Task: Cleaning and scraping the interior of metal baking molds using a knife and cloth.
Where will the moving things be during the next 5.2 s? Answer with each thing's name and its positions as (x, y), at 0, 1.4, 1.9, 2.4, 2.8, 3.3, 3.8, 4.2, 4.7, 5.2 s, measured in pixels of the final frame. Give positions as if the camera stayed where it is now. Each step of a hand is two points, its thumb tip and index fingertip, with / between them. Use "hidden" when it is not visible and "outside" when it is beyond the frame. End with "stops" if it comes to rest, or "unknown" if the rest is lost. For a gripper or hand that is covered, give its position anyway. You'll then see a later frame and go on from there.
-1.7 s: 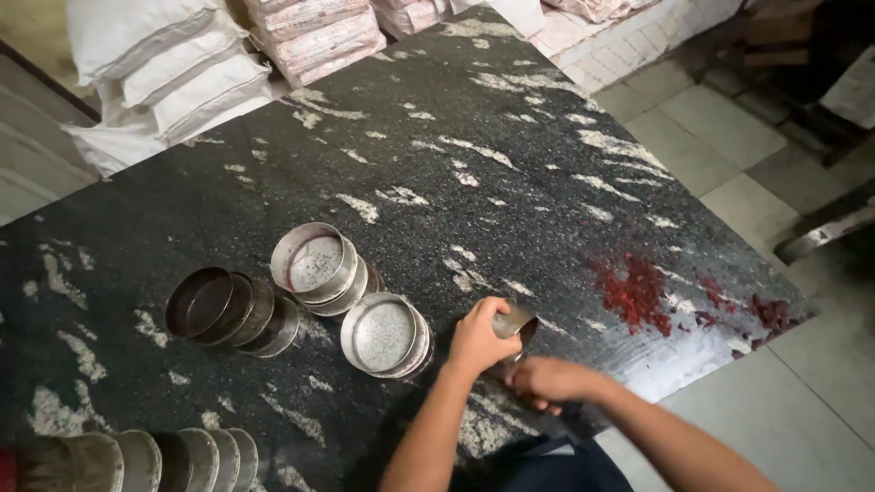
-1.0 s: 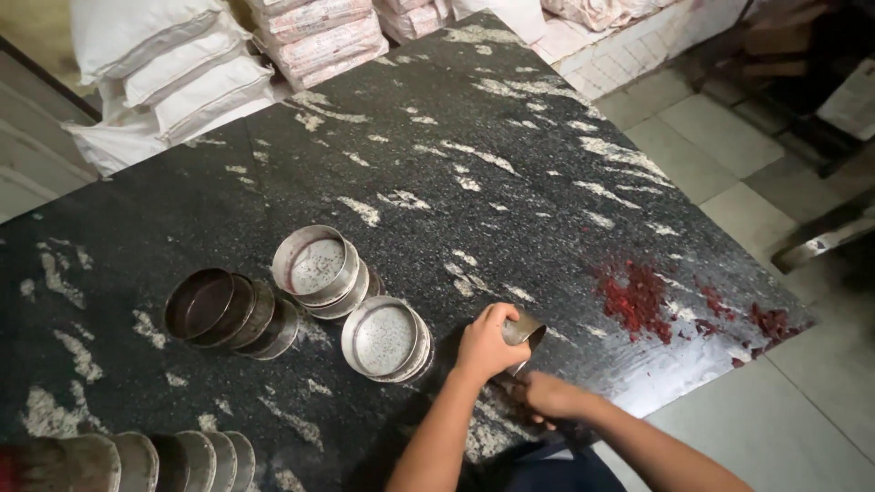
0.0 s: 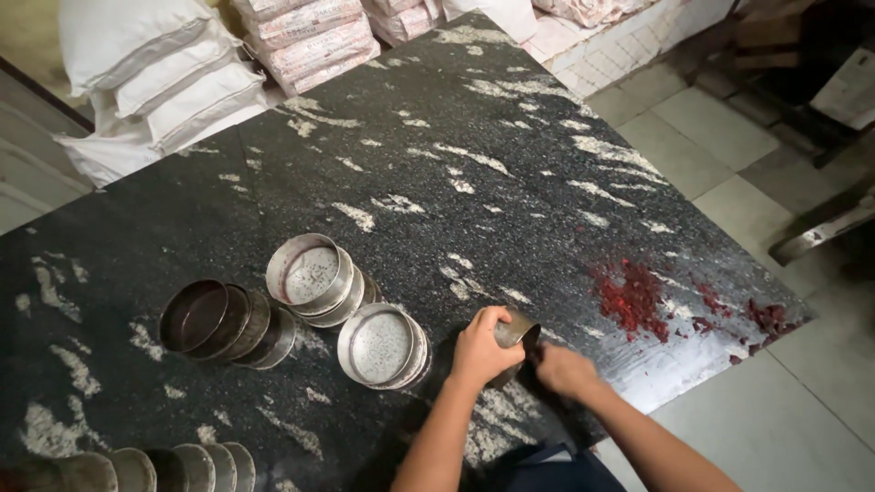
black-handled knife: (558, 388) (546, 395) (556, 385) (550, 405) (539, 413) (567, 377) (543, 402) (568, 380) (547, 403) (567, 379)
left hand: (518, 341)/(504, 317) (517, 344)/(503, 317) (526, 349)/(509, 326) (522, 344)/(508, 322) (524, 341)/(511, 320) (519, 338)/(507, 318) (535, 329)/(517, 311) (528, 333)/(514, 312) (527, 332)/(517, 313) (522, 337)/(514, 311)
right hand: (537, 358)/(538, 355) (525, 389)/(519, 389) (538, 367)/(539, 363) (535, 394)/(539, 389) (510, 398)/(513, 410) (538, 357)/(552, 362) (512, 386)/(529, 405) (546, 360)/(536, 364) (520, 389)/(527, 398) (544, 358)/(547, 372)

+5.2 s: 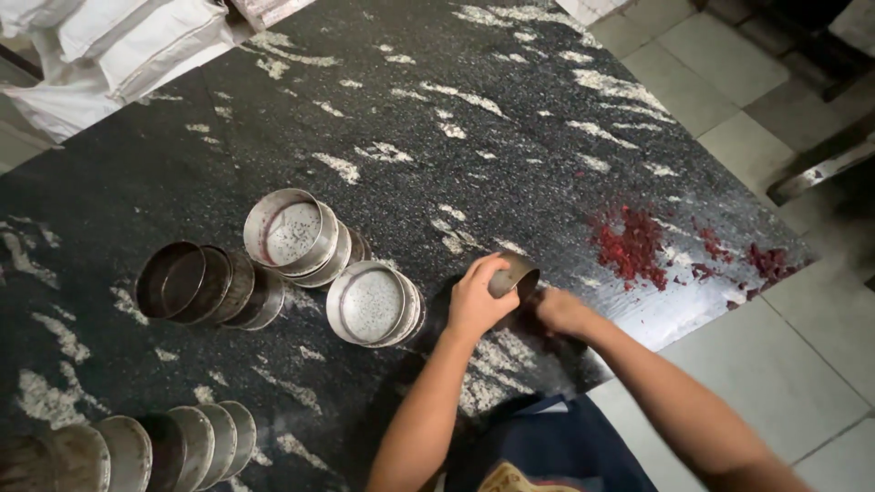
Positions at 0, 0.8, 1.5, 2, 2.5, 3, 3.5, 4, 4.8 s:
round metal baking mold: (513, 280) (512, 282) (510, 284) (508, 291) (503, 286) (491, 281) (522, 259) (511, 268) (521, 293)
black-handled knife: (558, 328) (533, 346) (534, 345) (551, 344) (535, 353) (552, 372) (548, 343) (569, 340) (550, 340)
left hand: (512, 290)/(504, 264) (519, 281)/(503, 261) (512, 289)/(496, 263) (508, 294)/(500, 267) (501, 286)/(491, 263) (483, 266)/(466, 254) (527, 281)/(518, 251) (525, 285)/(502, 254) (503, 301)/(488, 270)
right hand: (535, 308)/(538, 321) (504, 335)/(507, 348) (501, 334)/(516, 352) (528, 319)/(534, 318) (508, 331)/(507, 345) (574, 383)/(526, 362) (547, 359)/(535, 333) (563, 332)/(563, 339) (554, 356)/(531, 312)

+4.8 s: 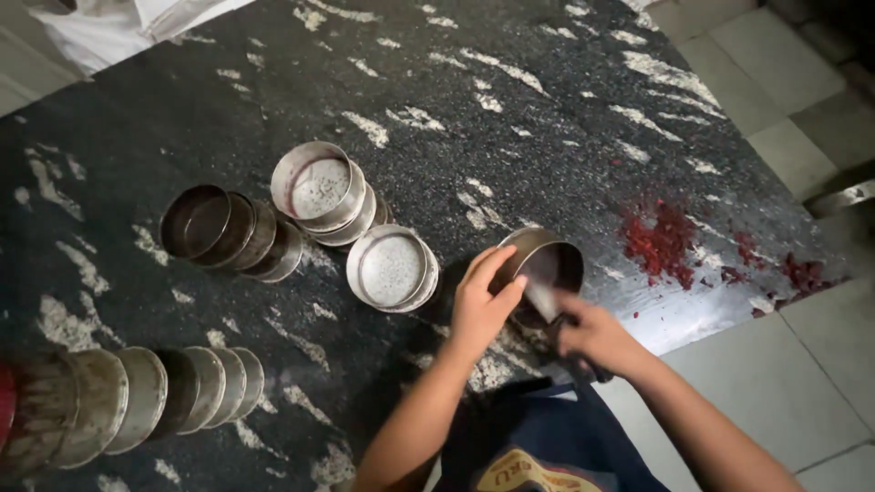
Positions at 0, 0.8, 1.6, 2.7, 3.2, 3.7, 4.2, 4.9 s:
round metal baking mold: (540, 275) (540, 285) (528, 303) (533, 300) (531, 295) (529, 299) (536, 298) (500, 269)
black-handled knife: (562, 325) (578, 325) (565, 338) (574, 336) (575, 333) (578, 335) (560, 335) (555, 351)
left hand: (521, 281)/(509, 248) (532, 305)/(518, 274) (523, 312)/(512, 270) (519, 315)/(505, 284) (521, 309)/(503, 273) (524, 320)/(512, 280) (528, 318)/(518, 283) (496, 271)/(470, 238)
right hand: (564, 341)/(545, 295) (564, 312)/(557, 278) (551, 337)/(556, 295) (560, 325)/(548, 289) (560, 323)/(555, 285) (562, 324)/(561, 285) (543, 339)/(550, 291) (557, 370)/(570, 361)

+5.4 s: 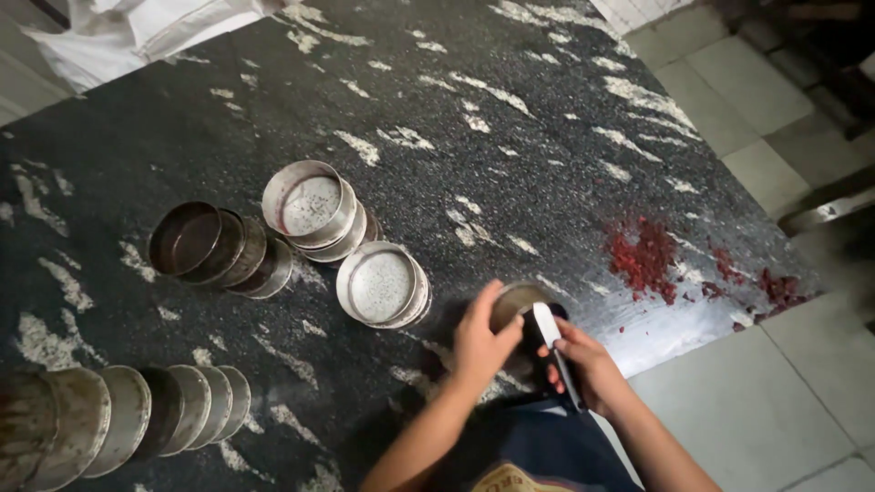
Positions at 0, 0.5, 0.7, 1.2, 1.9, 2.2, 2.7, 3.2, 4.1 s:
round metal baking mold: (526, 321) (539, 310) (538, 333) (536, 321) (535, 333) (540, 322) (539, 334) (534, 339) (531, 327)
black-handled knife: (556, 354) (564, 349) (552, 367) (558, 350) (549, 362) (548, 359) (545, 362) (546, 373) (555, 361)
left hand: (518, 320)/(495, 281) (531, 338)/(523, 293) (537, 343)/(528, 286) (528, 340)/(518, 292) (532, 345)/(521, 293) (531, 342)/(523, 289) (528, 341)/(517, 289) (529, 357)/(519, 295) (527, 361)/(524, 302)
right hand: (560, 343)/(546, 319) (555, 324)/(553, 304) (530, 366)/(528, 352) (554, 337)/(553, 320) (531, 362)/(532, 352) (532, 354)/(531, 334) (531, 356)/(529, 327) (530, 364)/(527, 355) (545, 342)/(539, 329)

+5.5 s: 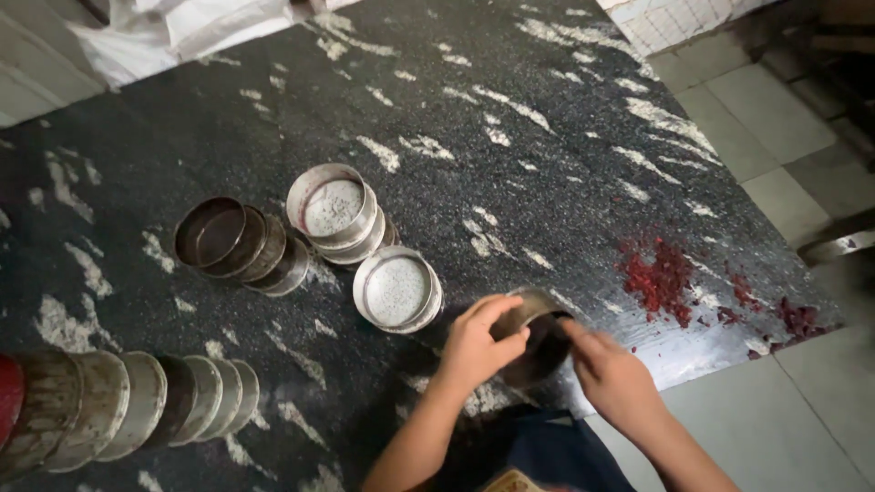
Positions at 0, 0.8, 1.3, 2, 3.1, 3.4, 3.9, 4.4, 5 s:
round metal baking mold: (530, 335) (525, 315) (526, 290) (535, 296) (535, 275) (539, 279) (521, 271) (540, 289) (513, 279)
black-handled knife: (571, 347) (599, 345) (577, 330) (556, 372) (574, 336) (598, 299) (544, 345) (566, 350) (575, 374)
left hand: (524, 332)/(516, 298) (523, 343)/(501, 298) (522, 329)/(494, 279) (530, 334)/(512, 283) (526, 318)/(499, 271) (529, 323)/(505, 271) (516, 311)/(494, 267) (529, 329)/(506, 277) (507, 319)/(482, 272)
right hand: (578, 359)/(566, 320) (586, 357)/(592, 338) (580, 351)/(585, 321) (561, 369)/(541, 347) (589, 359)/(583, 319) (603, 329)/(609, 296) (565, 392)/(549, 336) (571, 365)/(565, 352) (598, 392)/(575, 356)

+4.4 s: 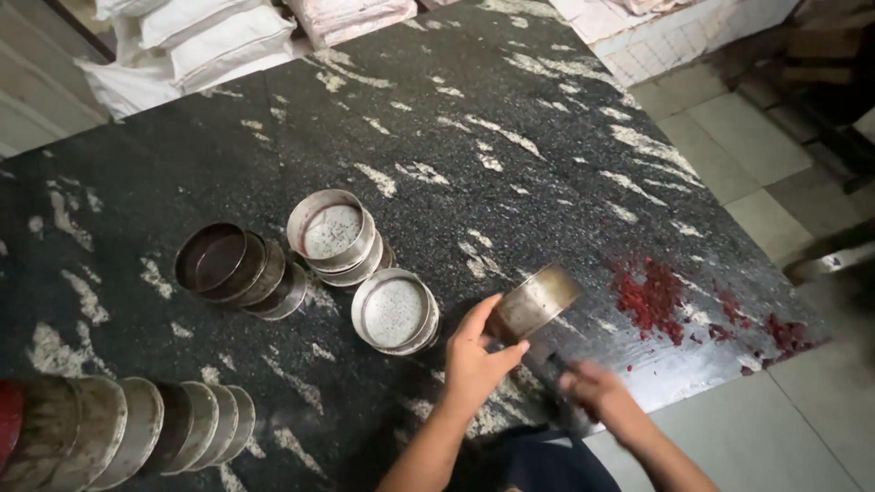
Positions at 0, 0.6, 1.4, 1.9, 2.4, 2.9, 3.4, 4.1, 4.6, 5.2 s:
round metal baking mold: (532, 305) (505, 295) (525, 292) (522, 295) (518, 296) (482, 330) (493, 364) (478, 346) (477, 349) (477, 374)
black-handled knife: (561, 366) (571, 390) (556, 337) (548, 374) (551, 374) (646, 345) (543, 385) (543, 397) (528, 403) (554, 359)
left hand: (524, 344)/(499, 294) (501, 334)/(476, 290) (515, 331)/(491, 287) (519, 333)/(492, 289) (517, 334)/(488, 291) (457, 305)/(463, 271) (464, 312)/(478, 284) (459, 339)/(479, 320) (470, 321)/(494, 308) (475, 327)/(495, 315)
right hand: (566, 381)/(560, 368) (594, 407)/(570, 372) (565, 376)/(562, 333) (570, 397)/(555, 364) (560, 397)/(560, 369) (609, 375)/(612, 363) (557, 396)/(565, 397) (554, 405)/(551, 388) (542, 417)/(545, 401) (566, 375)/(567, 369)

